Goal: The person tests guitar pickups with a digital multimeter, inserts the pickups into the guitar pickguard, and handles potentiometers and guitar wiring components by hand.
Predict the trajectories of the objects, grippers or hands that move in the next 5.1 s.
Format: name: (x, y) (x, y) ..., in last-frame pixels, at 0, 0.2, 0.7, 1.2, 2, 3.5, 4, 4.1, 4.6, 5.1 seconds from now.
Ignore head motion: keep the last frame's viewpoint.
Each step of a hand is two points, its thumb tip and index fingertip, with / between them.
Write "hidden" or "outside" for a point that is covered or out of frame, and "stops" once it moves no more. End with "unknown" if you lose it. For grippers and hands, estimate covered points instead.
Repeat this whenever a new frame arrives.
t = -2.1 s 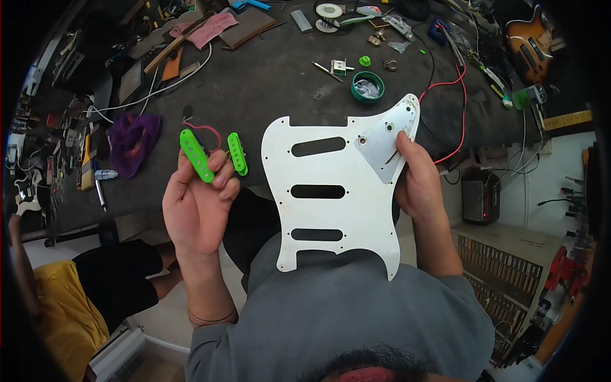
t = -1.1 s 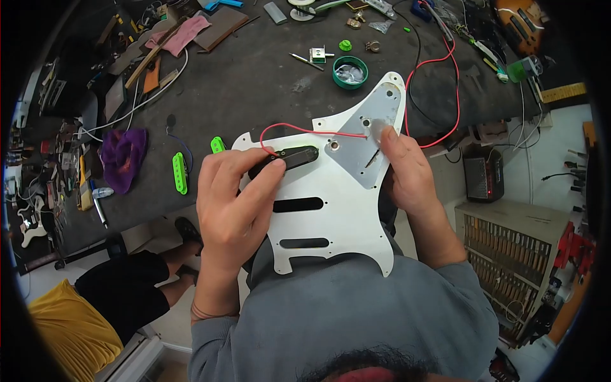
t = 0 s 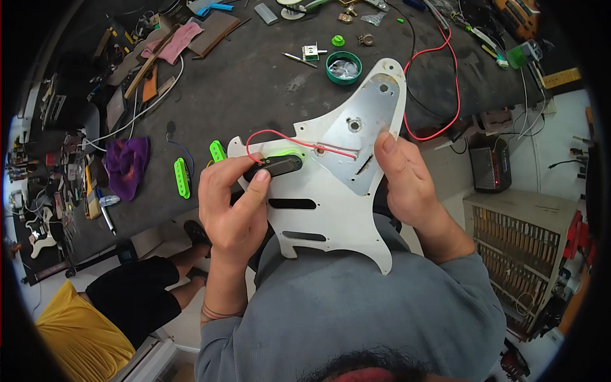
white guitar pickguard: (325, 189) (326, 179) (259, 176) (232, 169) (220, 170) (319, 123) (363, 134) (360, 135) (350, 137) (349, 142)
green pickup with red wire: (277, 164) (269, 158) (222, 138) (216, 188) (209, 192) (352, 154) (389, 146) (388, 146) (382, 147) (378, 153)
left hand: (262, 178)/(271, 167) (252, 168)/(258, 164) (214, 173)/(204, 156) (194, 201)/(185, 172) (196, 197)/(180, 167) (346, 184)/(347, 153) (380, 169)/(390, 145) (378, 169)/(390, 143) (371, 168)/(384, 140) (368, 174)/(380, 146)
right hand: (383, 130)/(333, 142) (386, 164)/(336, 151) (292, 250)/(268, 211) (289, 226)/(256, 222) (231, 218)/(177, 167) (370, 210)/(362, 111) (400, 163)/(384, 135) (398, 161)/(384, 136) (395, 160)/(377, 138) (394, 169)/(374, 147)

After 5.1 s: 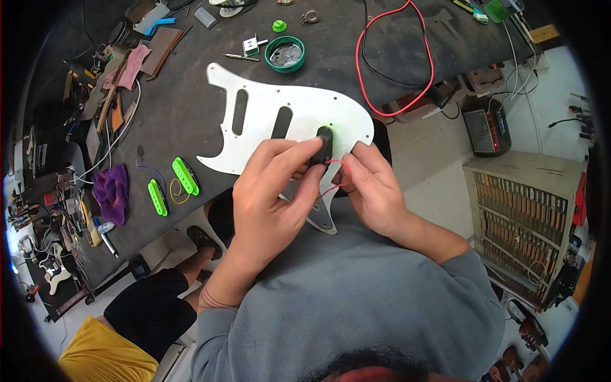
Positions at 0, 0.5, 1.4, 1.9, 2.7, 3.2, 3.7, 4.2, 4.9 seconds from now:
white guitar pickguard: (291, 138) (198, 204) (214, 192) (277, 153) (267, 151) (265, 151) (260, 156) (276, 153) (275, 150)
green pickup with red wire: (323, 146) (236, 210) (268, 175) (320, 147) (317, 139) (318, 138) (308, 141) stops
green pickup with yellow wire: (185, 177) (185, 177) (185, 177) (185, 177) (182, 176) (167, 183) (166, 200) (264, 136) (248, 141)
left hand: (317, 171)/(319, 139) (255, 229)/(207, 226) (274, 193)/(251, 183) (310, 173)/(309, 162) (190, 174)/(170, 164) (168, 189)/(165, 175) (147, 213)/(163, 173) (259, 150)/(253, 123) (252, 159)/(245, 148)
right hand: (349, 159)/(323, 138) (263, 239)/(224, 232) (294, 218)/(291, 139) (329, 143)/(325, 120) (318, 136)/(323, 117) (321, 136)/(326, 117) (310, 140)/(316, 115) (307, 145)/(313, 110) (304, 146)/(312, 108)

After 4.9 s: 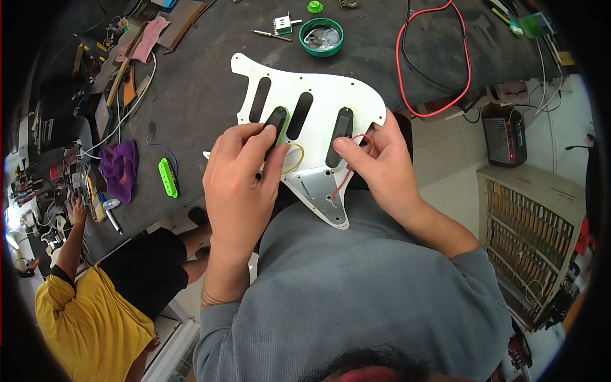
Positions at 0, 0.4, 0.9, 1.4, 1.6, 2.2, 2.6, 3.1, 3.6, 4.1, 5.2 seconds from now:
white guitar pickguard: (307, 141) (303, 142) (279, 147) (266, 145) stops
green pickup with red wire: (340, 135) (335, 137) (323, 136) (315, 129) stops
green pickup with yellow wire: (274, 127) (283, 145) (275, 154) (279, 172) (281, 177) (299, 191) (278, 175) (276, 177) (275, 167) (265, 163) (272, 166)
left hand: (277, 147)/(271, 134) (271, 161)/(279, 149) (261, 172)/(270, 157) (266, 188)/(273, 178) (268, 191)/(275, 184) (282, 203)/(290, 206) (259, 193)/(252, 155) (279, 193)/(254, 165) (281, 191)/(250, 163) (260, 182)/(245, 149) (265, 186)/(262, 155)
right hand: (337, 140)/(346, 98) (338, 139)/(347, 99) (338, 135)/(350, 114) (347, 132)/(350, 137) (355, 135)/(363, 139) (303, 215)/(296, 186) (292, 190)/(273, 155) (284, 204)/(260, 152) (278, 190)/(263, 133) (295, 195)/(264, 132) (285, 199)/(273, 138)

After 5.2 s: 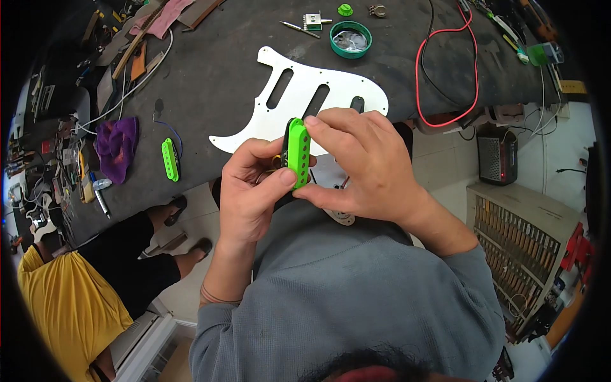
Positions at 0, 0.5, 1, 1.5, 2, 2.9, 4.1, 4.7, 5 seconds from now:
white guitar pickguard: (307, 113) (307, 113) (307, 113) (315, 140) (328, 141) (324, 137) (285, 144) (290, 140) (293, 139)
green pickup with red wire: (356, 105) (356, 105) (356, 105) (346, 136) (348, 143) (342, 139) (341, 133) stops
green pickup with yellow wire: (297, 154) (284, 138) (281, 145) (296, 109) (313, 108) (309, 108) (304, 112) stops
green pickup with blue wire: (170, 159) (170, 159) (170, 159) (170, 159) (170, 159) (170, 159) (170, 159) (172, 163) (158, 169)
left hand: (288, 173)/(287, 141) (282, 160)/(272, 131) (276, 162)/(271, 131) (287, 133)/(288, 105) (303, 135)/(312, 106) (305, 137)/(304, 107) (166, 162)/(160, 155) (170, 162)/(165, 152) (146, 177)/(141, 140)
right hand: (305, 189)/(308, 124) (399, 114)/(402, 106) (365, 151)/(352, 151) (318, 177)/(310, 176) (315, 191)/(311, 195) (318, 184)/(310, 185) (319, 176)/(320, 184) (318, 171)/(318, 179) (323, 174)/(318, 176)

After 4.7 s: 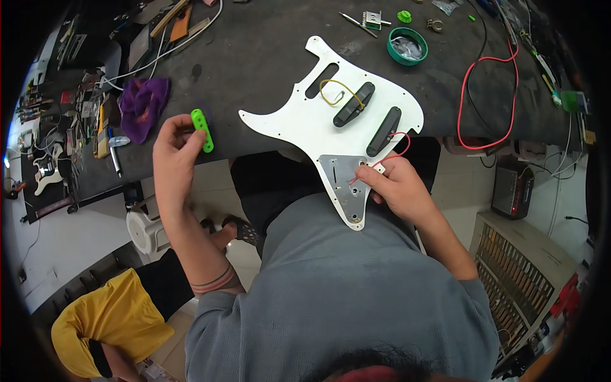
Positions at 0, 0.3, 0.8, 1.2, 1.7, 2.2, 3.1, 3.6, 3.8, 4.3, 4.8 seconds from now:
green pickup with blue wire: (201, 131) (189, 134) (284, 141) (350, 174) (353, 169) (309, 101) (325, 74) (328, 73) (328, 73) (324, 75) (324, 75)
left hand: (201, 130)/(196, 118) (175, 139)/(176, 101) (289, 155)/(252, 124) (322, 194)/(315, 178) (320, 186)/(327, 164) (293, 128)/(289, 112) (313, 98)/(315, 84) (315, 97)/(318, 84) (315, 98)/(317, 86) (313, 100)/(314, 87) (311, 101)/(315, 83)
right hand: (354, 168)/(351, 176) (358, 172)/(350, 173) (409, 170)/(389, 147) (367, 178)/(357, 136) (365, 178)/(359, 140) (403, 155)/(405, 132) (405, 93)/(391, 84) (411, 94)/(403, 91) (409, 91)/(401, 89) (409, 89)/(401, 88) (410, 85)/(398, 84)

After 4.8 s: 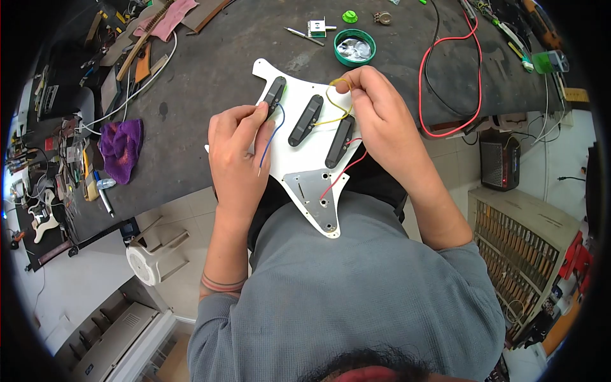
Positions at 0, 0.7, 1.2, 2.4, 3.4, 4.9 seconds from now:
white guitar pickguard: (295, 149) (293, 147) (279, 145) (220, 110) (219, 110) (221, 105)
green pickup with red wire: (340, 141) (336, 137) (316, 128) (228, 75) (232, 77) (233, 71)
green pickup with yellow wire: (305, 120) (302, 118) (280, 116) (200, 85) (202, 84) (204, 82)
green pickup with blue wire: (273, 97) (264, 100) (239, 106) (173, 98) (179, 98) (174, 95)
left hand: (267, 124)/(267, 106) (242, 168)/(242, 128) (253, 172)/(221, 138) (196, 143)/(165, 130) (196, 144)/(172, 137) (193, 144)/(172, 139)
right hand: (358, 89)/(347, 90) (366, 98)/(344, 80) (340, 93)/(318, 76) (223, 44)/(208, 42) (225, 51)/(210, 45) (379, 51)/(368, 28)

